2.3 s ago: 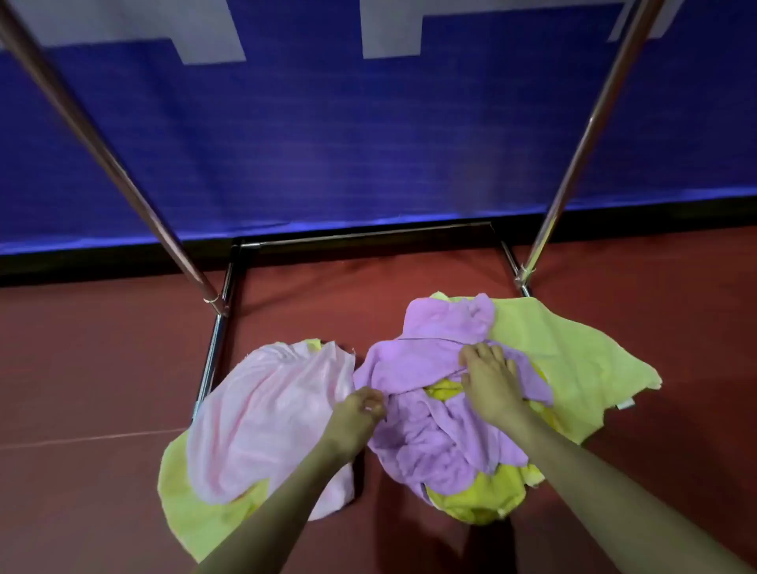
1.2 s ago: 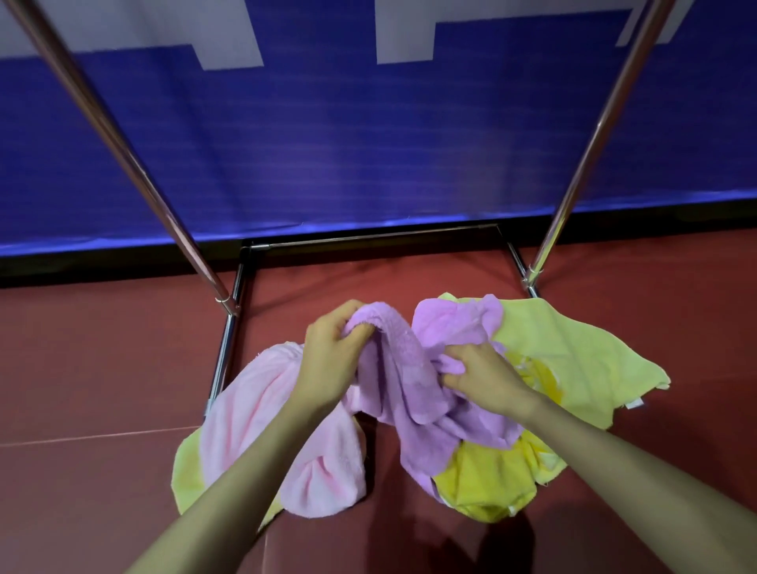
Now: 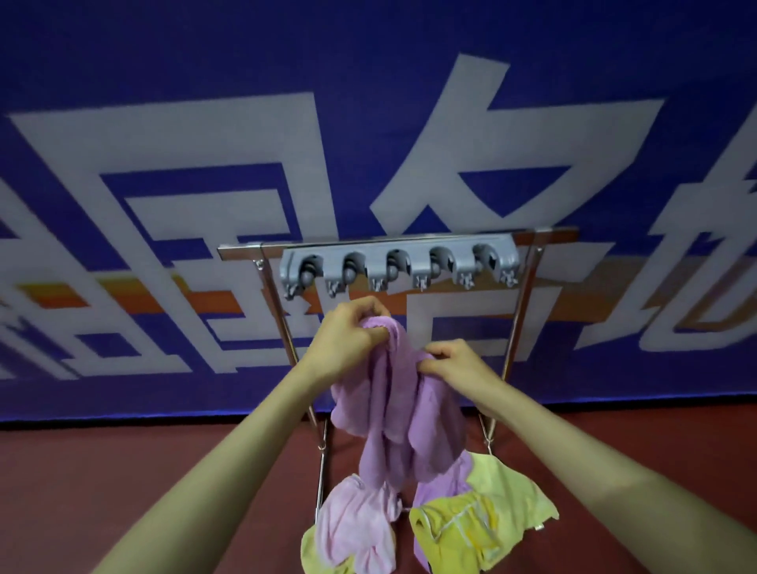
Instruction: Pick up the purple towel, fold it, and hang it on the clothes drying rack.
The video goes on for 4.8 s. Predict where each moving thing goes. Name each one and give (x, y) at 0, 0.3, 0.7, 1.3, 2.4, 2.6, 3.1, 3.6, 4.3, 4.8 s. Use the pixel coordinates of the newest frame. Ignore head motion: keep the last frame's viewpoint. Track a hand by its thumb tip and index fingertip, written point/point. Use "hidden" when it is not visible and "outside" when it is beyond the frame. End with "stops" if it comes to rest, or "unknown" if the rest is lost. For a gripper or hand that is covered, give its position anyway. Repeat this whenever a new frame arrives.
purple towel: (396, 405) (370, 382) (376, 350) (381, 377) (415, 431) (425, 446) (425, 415) (410, 397) (378, 408) (396, 404)
left hand: (379, 332)/(389, 330) (381, 290)/(386, 291) (369, 222)/(366, 257) (303, 265)/(314, 290) (365, 280)/(381, 299) (388, 293)/(393, 319) (390, 315)/(400, 321) (342, 261)/(356, 276) (273, 290)/(287, 311) (310, 315)/(319, 321)
right hand: (416, 369)/(426, 376) (395, 387)/(379, 355) (390, 359)/(385, 346) (433, 299)/(418, 307) (409, 355)/(430, 358) (418, 352)/(426, 360) (403, 316)/(417, 338) (444, 388)/(461, 392) (465, 355)/(453, 335) (455, 335)/(447, 325)

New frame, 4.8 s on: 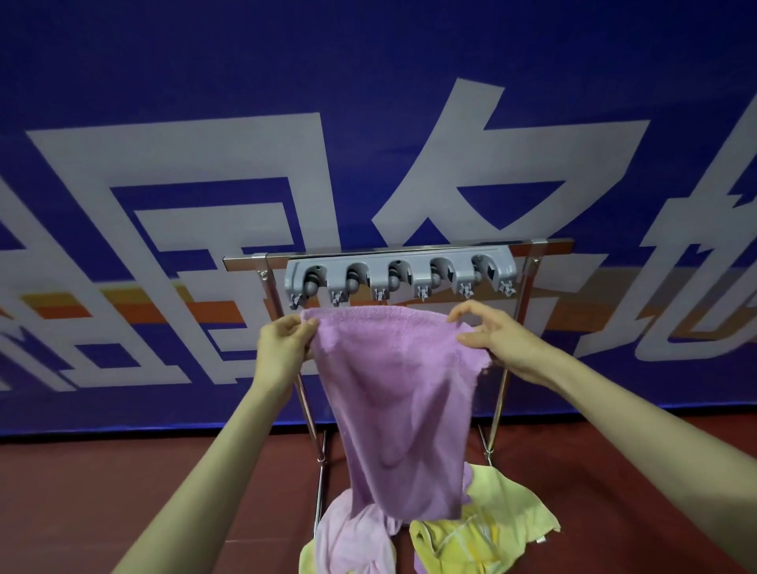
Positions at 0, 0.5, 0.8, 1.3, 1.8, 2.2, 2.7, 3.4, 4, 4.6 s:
purple towel: (400, 408) (406, 409) (407, 414) (393, 437) (376, 411) (382, 418) (406, 425) (376, 428) (411, 435) (403, 417)
left hand: (315, 321)/(324, 327) (366, 326)/(380, 330) (382, 335)/(399, 330) (385, 344)/(398, 332) (337, 320)/(352, 331) (336, 335)/(329, 359) (340, 326)/(345, 341) (356, 326)/(359, 339) (376, 336)/(385, 351) (392, 321)/(393, 328)
right hand: (456, 340)/(448, 330) (428, 340)/(421, 341) (399, 322)/(406, 335) (382, 333)/(391, 346) (421, 366)/(432, 370) (439, 348)/(457, 352) (436, 379)/(384, 368) (428, 362)/(408, 364) (390, 332)/(410, 341) (406, 336)/(398, 325)

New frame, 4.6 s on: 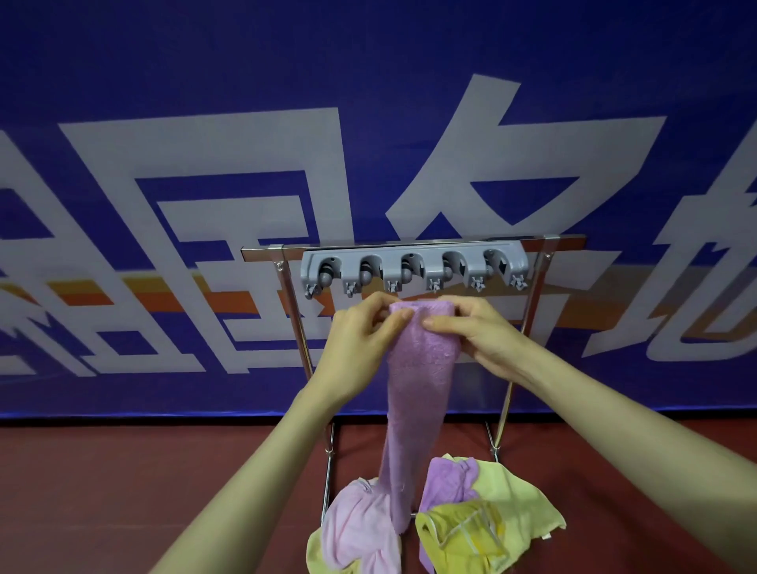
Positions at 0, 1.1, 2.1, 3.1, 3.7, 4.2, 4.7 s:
purple towel: (416, 400) (439, 334) (347, 377) (303, 331) (324, 336) (321, 343) (331, 349)
left hand: (408, 307)/(408, 314) (422, 435)/(415, 431) (355, 308)/(361, 314) (271, 288)/(288, 289) (293, 293)/(302, 299) (290, 299)/(297, 300) (301, 323)/(298, 304)
right hand: (420, 323)/(412, 313) (483, 166)/(481, 163) (390, 341)/(359, 314) (328, 289)/(331, 279) (329, 294)/(314, 288) (323, 309)/(309, 292) (345, 318)/(341, 312)

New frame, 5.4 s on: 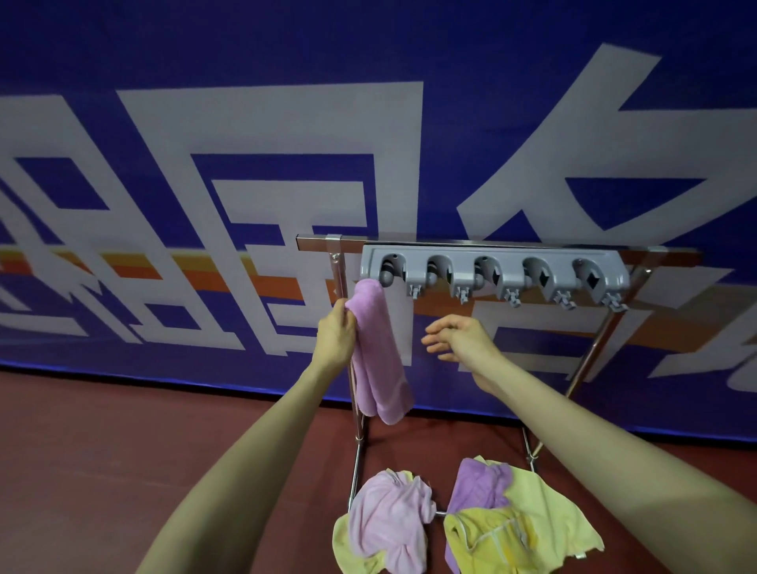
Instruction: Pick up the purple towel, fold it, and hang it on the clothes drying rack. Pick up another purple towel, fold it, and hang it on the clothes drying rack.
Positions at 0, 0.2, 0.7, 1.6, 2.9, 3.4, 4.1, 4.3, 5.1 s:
purple towel: (377, 353) (381, 356) (373, 344) (353, 324) stops
purple towel: (478, 486) (478, 486) (478, 486) (478, 486) (478, 486) (466, 502) (454, 496) (453, 492) (465, 447)
left hand: (344, 313)/(355, 321) (347, 325)/(358, 329) (387, 306)/(401, 300) (442, 449)/(450, 447) (436, 499)/(441, 498) (452, 507)/(451, 498) (437, 476)/(444, 477) (441, 470)/(447, 470) (453, 381)/(443, 411)
right hand: (441, 336)/(428, 334) (451, 343)/(438, 340) (495, 332)/(478, 329) (500, 454)/(490, 452) (472, 511)/(471, 502) (465, 486)/(470, 489) (467, 477)/(473, 485) (467, 476)/(475, 485) (521, 426)/(523, 422)

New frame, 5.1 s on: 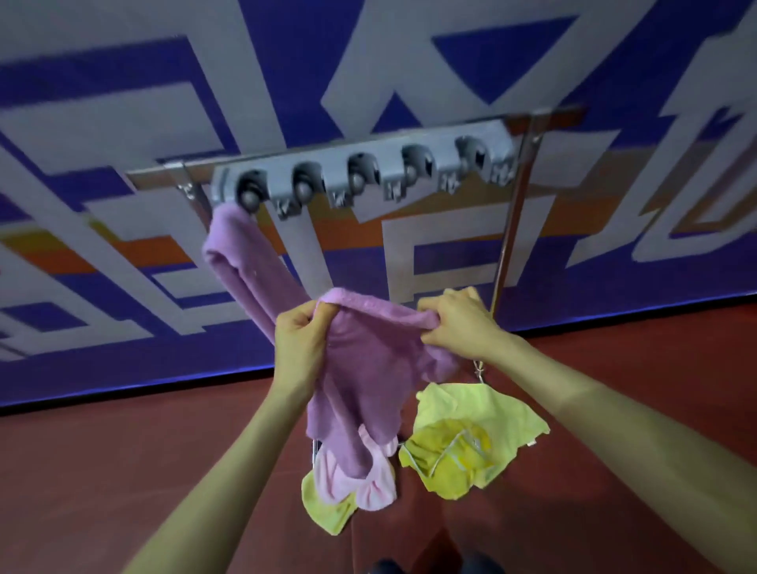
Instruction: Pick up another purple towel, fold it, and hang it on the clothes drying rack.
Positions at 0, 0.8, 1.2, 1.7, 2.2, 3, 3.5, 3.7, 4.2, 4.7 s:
purple towel: (369, 367) (323, 355) (372, 366) (435, 380) (402, 391) (369, 360) (335, 372) (337, 374) (349, 356) (321, 322)
left hand: (332, 297)/(318, 330) (183, 318)/(224, 342) (273, 348)/(283, 340) (348, 304)/(366, 306) (355, 285)/(372, 282) (236, 223)/(237, 235) (202, 245)/(210, 257) (205, 253)/(213, 268) (236, 255)/(239, 270) (182, 276)/(186, 284)
right hand: (423, 331)/(425, 327) (460, 300)/(452, 287) (390, 243)/(382, 242) (366, 309)/(359, 307) (380, 327)/(374, 321) (436, 335)/(453, 327) (458, 316)/(460, 295) (423, 294)/(421, 286) (416, 278)/(378, 270) (419, 221)/(406, 222)

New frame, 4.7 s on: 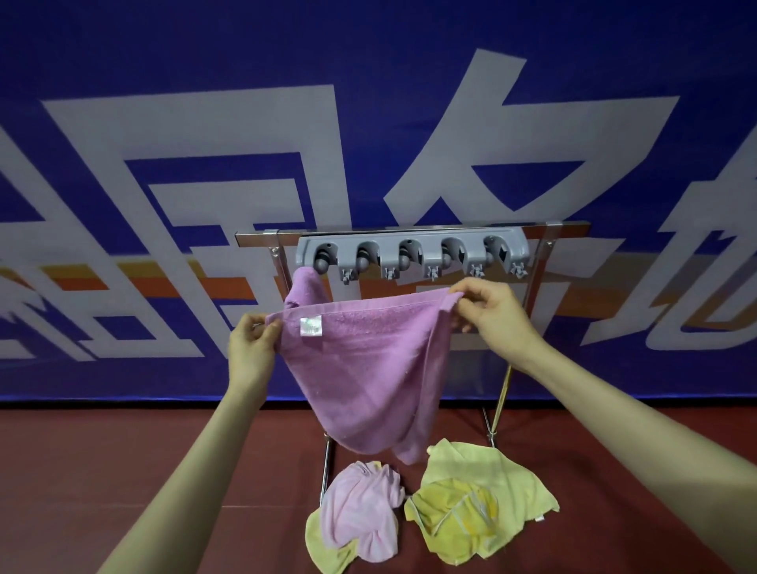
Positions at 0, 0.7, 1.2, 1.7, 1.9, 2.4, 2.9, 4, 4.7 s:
purple towel: (373, 367) (403, 391) (397, 428) (384, 429) (380, 414) (370, 398) (381, 386) (392, 375) (413, 387)
left hand: (277, 319)/(279, 325) (300, 321)/(306, 322) (376, 316)/(388, 311) (363, 331)/(372, 323) (342, 323)/(352, 323) (326, 320)/(335, 326) (324, 308)/(335, 312) (348, 292)/(358, 292) (386, 289)/(390, 291)
right hand: (453, 303)/(445, 305) (467, 294)/(457, 303) (382, 318)/(391, 323) (366, 314)/(378, 320) (382, 342)/(391, 343) (422, 324)/(429, 338) (423, 329)/(434, 323) (434, 334)/(411, 336) (408, 289)/(409, 285)

